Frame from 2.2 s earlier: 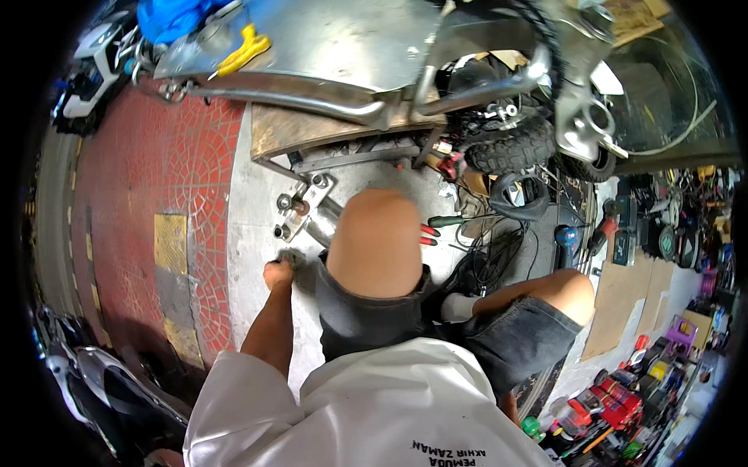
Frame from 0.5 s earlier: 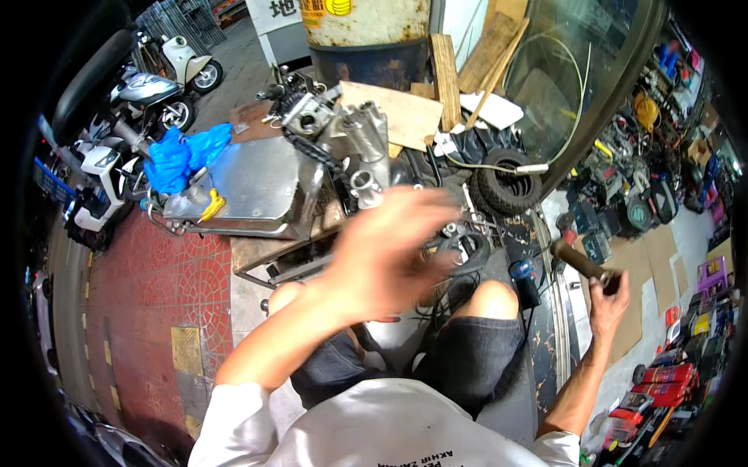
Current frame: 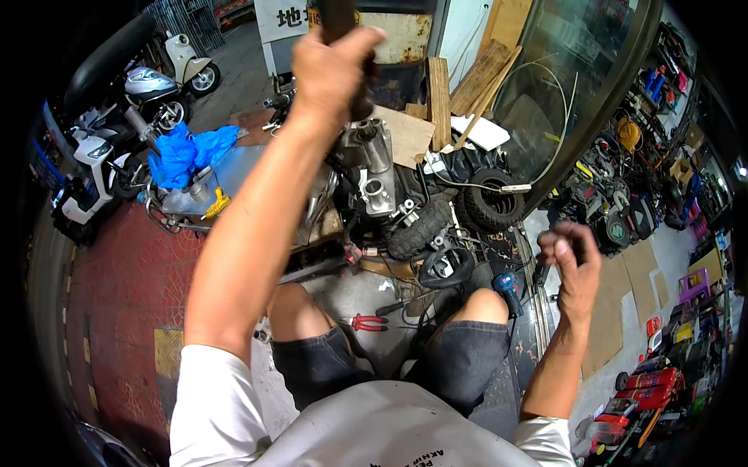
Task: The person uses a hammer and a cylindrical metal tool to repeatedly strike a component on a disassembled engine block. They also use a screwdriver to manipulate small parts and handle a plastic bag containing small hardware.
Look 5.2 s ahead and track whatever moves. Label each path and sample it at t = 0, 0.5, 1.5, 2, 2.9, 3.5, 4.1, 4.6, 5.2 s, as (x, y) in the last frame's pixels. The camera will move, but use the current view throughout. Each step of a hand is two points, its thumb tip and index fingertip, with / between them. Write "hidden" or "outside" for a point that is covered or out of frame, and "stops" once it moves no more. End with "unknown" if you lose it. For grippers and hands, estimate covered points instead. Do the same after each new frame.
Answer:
brown cylindrical metal driver tube: (346, 53) (342, 85) (327, 91) (347, 88) (376, 92) (356, 91) (350, 79) (366, 91) (379, 94)
left hand: (382, 33)/(368, 41) (368, 63)/(364, 72) (354, 72)/(350, 88) (374, 78)/(371, 88) (385, 85)/(386, 99) (373, 78)/(369, 88) (372, 62)/(368, 73) (385, 82)/(379, 92) (385, 89)/(382, 97)
right hand: (560, 240)/(559, 227) (484, 380)/(482, 384) (443, 429)/(443, 434) (597, 248)/(593, 249) outside outside outside outside outside

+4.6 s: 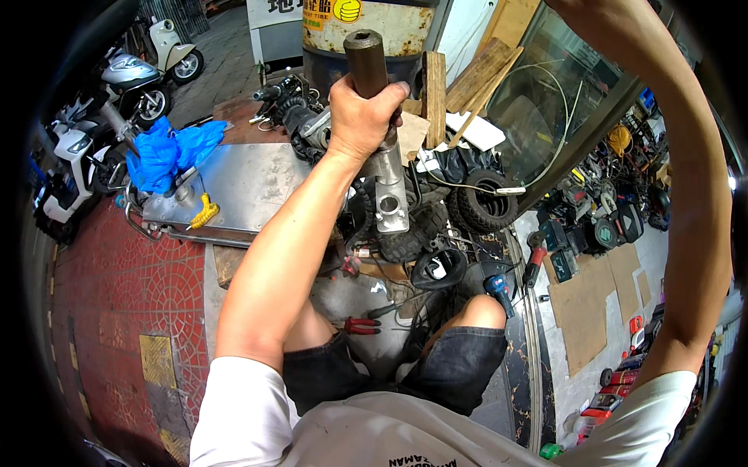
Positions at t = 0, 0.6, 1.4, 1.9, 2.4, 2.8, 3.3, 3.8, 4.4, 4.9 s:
brown cylindrical metal driver tube: (373, 90) (382, 90) (353, 70) (351, 80) (368, 89) (367, 87) (375, 88) (367, 89) (356, 93) (355, 91)
ball-peen hammer with wooden handle: hidden hidden hidden hidden hidden hidden hidden (457, 207) (404, 265) (408, 261)
left hand: (404, 85)/(395, 95) (400, 91)/(396, 100) (382, 57)/(381, 63) (380, 65)/(378, 73) (400, 84)/(395, 92) (395, 82)/(391, 92) (400, 86)/(397, 99) (396, 86)/(391, 92) (381, 86)/(379, 95) (383, 84)/(379, 93)

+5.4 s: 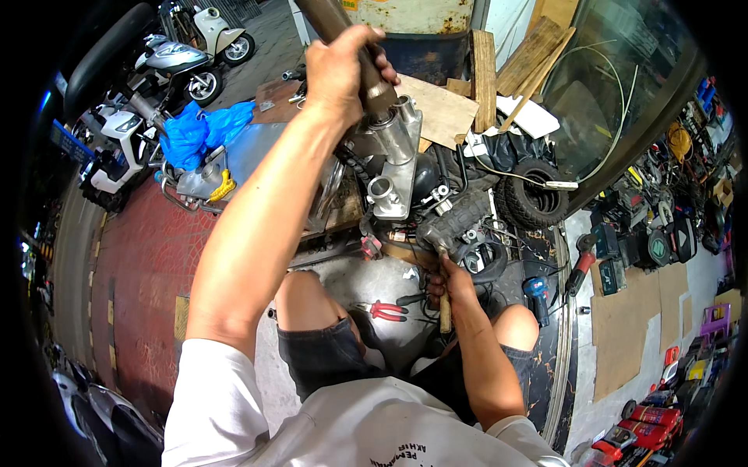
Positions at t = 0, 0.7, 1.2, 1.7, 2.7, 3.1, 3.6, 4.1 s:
brown cylindrical metal driver tube: (349, 49) (329, 72) (349, 99) (344, 72) (260, 49) (451, 244) (590, 265) hidden
ball-peen hammer with wooden handle: (444, 280) (440, 273) (440, 278) (443, 281) (442, 276) (506, 268) (584, 352) (506, 401)
left hand: (376, 32)/(379, 40) (314, 11)/(312, 25) (346, 18)/(342, 36) (363, 32)/(356, 45) outside/(269, 17) (456, 278)/(443, 256) (566, 325)/(574, 308) (199, 271)/(202, 279)
right hand: (445, 254)/(436, 267) (443, 248)/(429, 263) (446, 247)/(432, 265) (447, 251)/(432, 270) (445, 246)/(432, 265) (507, 254)/(499, 252) (597, 335)/(587, 330) (492, 403)/(493, 406)

